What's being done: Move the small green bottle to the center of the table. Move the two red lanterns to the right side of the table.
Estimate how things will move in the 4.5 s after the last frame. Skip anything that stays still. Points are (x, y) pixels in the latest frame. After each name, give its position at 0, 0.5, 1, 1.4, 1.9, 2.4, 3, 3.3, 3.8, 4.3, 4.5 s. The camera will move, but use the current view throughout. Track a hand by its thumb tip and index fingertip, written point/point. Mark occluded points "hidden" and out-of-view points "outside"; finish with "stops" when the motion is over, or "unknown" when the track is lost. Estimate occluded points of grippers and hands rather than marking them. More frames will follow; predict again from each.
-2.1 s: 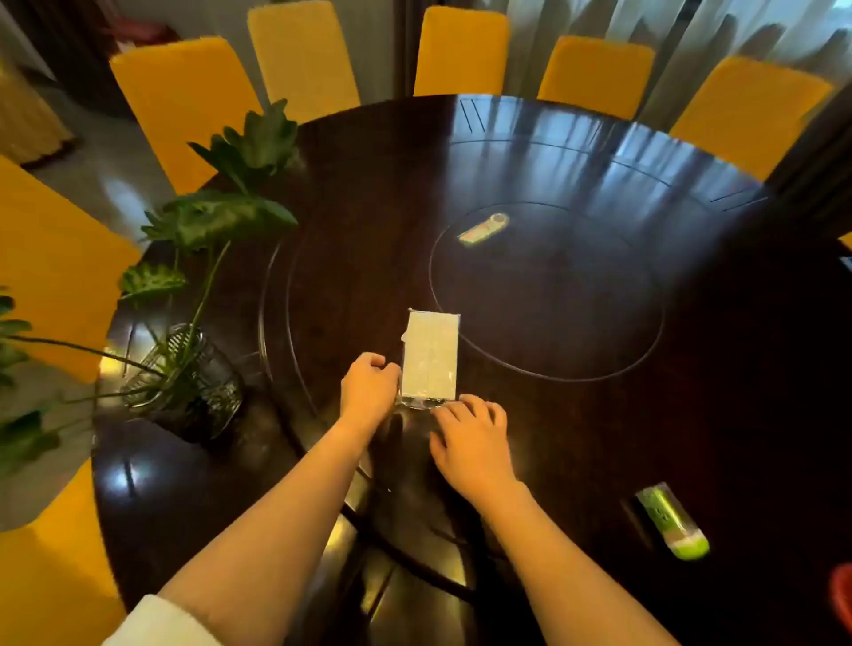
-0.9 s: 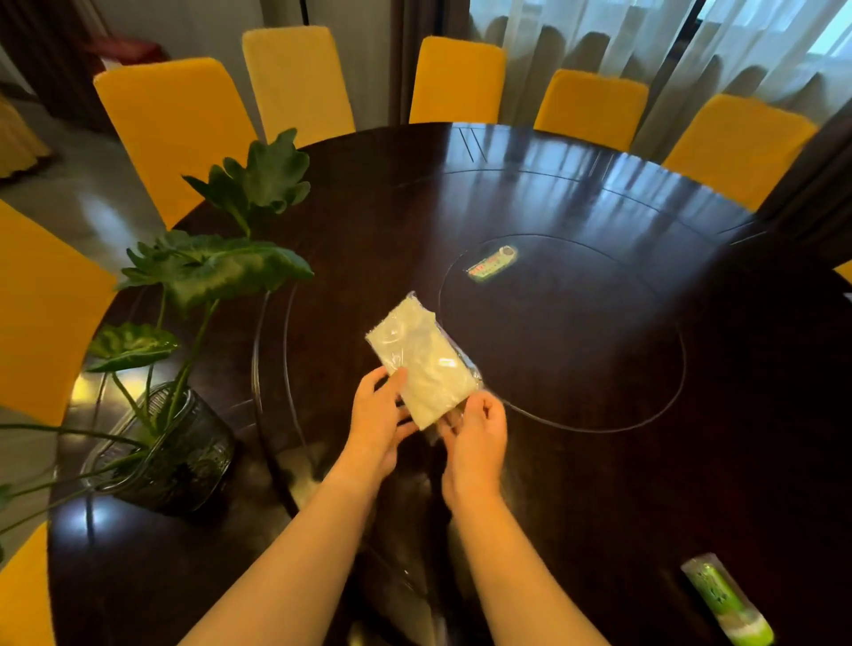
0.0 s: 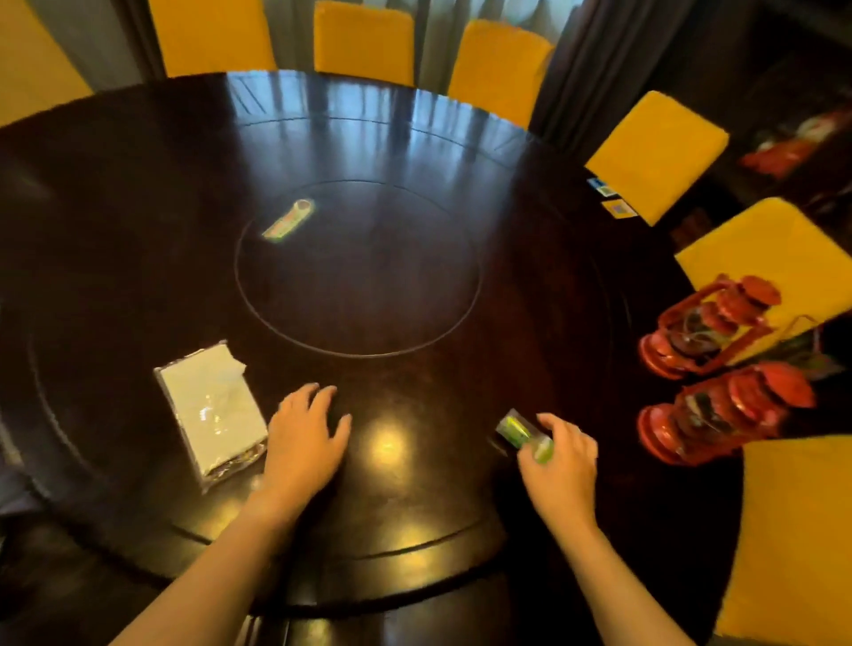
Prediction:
red lantern: (706, 328) (706, 328) (706, 328) (706, 328) (706, 328) (706, 328) (706, 328) (706, 328) (706, 328) (720, 312) (731, 311)
left hand: (347, 414)/(329, 384) (405, 475)/(387, 424) (406, 475)/(386, 427) (405, 476)/(387, 427) (406, 475)/(385, 430) (411, 466)/(384, 418) outside/(828, 386) outside (844, 341)/outside (841, 338)/outside outside
right hand: (527, 453)/(540, 423) (527, 458)/(548, 435) (517, 422)/(530, 393) (518, 423)/(535, 387) (520, 420)/(540, 383) (564, 443)/(603, 396) outside outside (762, 337)/(743, 338) (783, 327)/(793, 318) (834, 287)/(829, 288)

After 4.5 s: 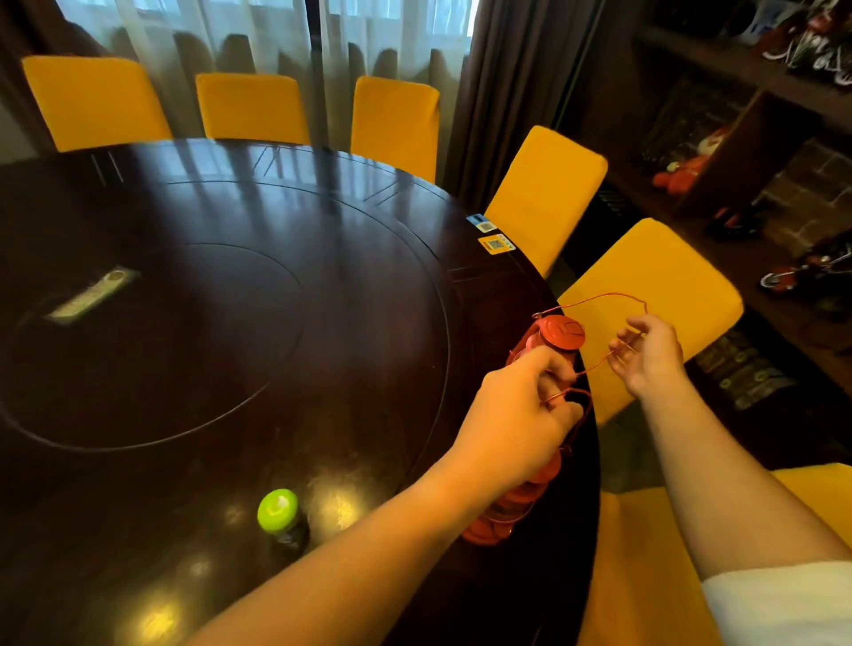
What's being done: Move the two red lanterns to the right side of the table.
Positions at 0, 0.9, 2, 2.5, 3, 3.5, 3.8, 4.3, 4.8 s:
red lantern: (514, 491) (520, 486) (356, 315) (390, 336) (399, 337) (397, 340) (402, 344) (399, 342) (397, 350)
red lantern: (546, 354) (552, 356) (471, 294) (427, 250) (415, 238) (412, 243) (415, 245) (413, 244) (404, 274)
left hand: (573, 409)/(577, 383) (597, 389)/(585, 406) (381, 168)/(377, 191) (380, 180)/(376, 203) (408, 201)/(405, 222) (406, 203)/(407, 219) (415, 204)/(416, 216) (409, 201)/(401, 218) (278, 199)/(284, 217)
right hand: (630, 321)/(626, 323) (594, 261)/(587, 281) (501, 151)/(503, 157) (440, 126)/(432, 125) (419, 136)/(409, 135) (413, 144)/(405, 146) (414, 149)/(406, 150) (424, 159)/(421, 159) (440, 157)/(455, 134)

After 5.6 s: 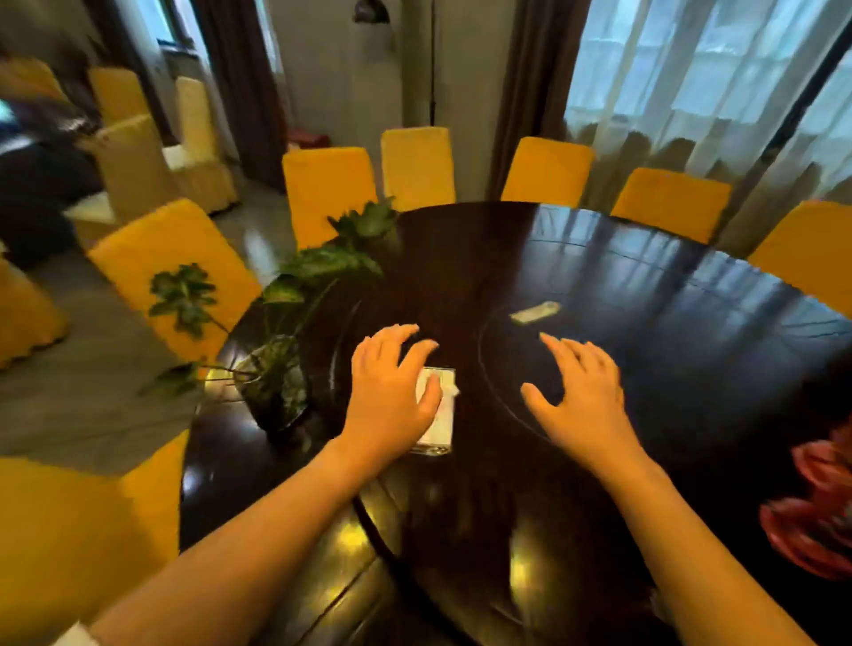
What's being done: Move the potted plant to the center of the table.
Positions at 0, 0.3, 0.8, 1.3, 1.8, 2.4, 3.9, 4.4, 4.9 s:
leafy plant in glass pot: (273, 384) (273, 384) (266, 376) (271, 373) (378, 306) (559, 319) (590, 335) stops
left hand: (433, 381)/(428, 350) (298, 407)/(298, 398) (274, 391)/(233, 361) (268, 376)/(250, 371) (372, 307)/(363, 272) (555, 317)/(545, 279) (588, 330)/(585, 299) (589, 330)/(587, 300) (585, 338)/(570, 298)
right hand: (525, 385)/(543, 335) (358, 393)/(374, 352) (271, 390)/(304, 342) (277, 367)/(292, 341) (384, 305)/(410, 280) (566, 320)/(598, 299) (600, 331)/(631, 323) (600, 331)/(633, 323) (591, 334)/(633, 326)

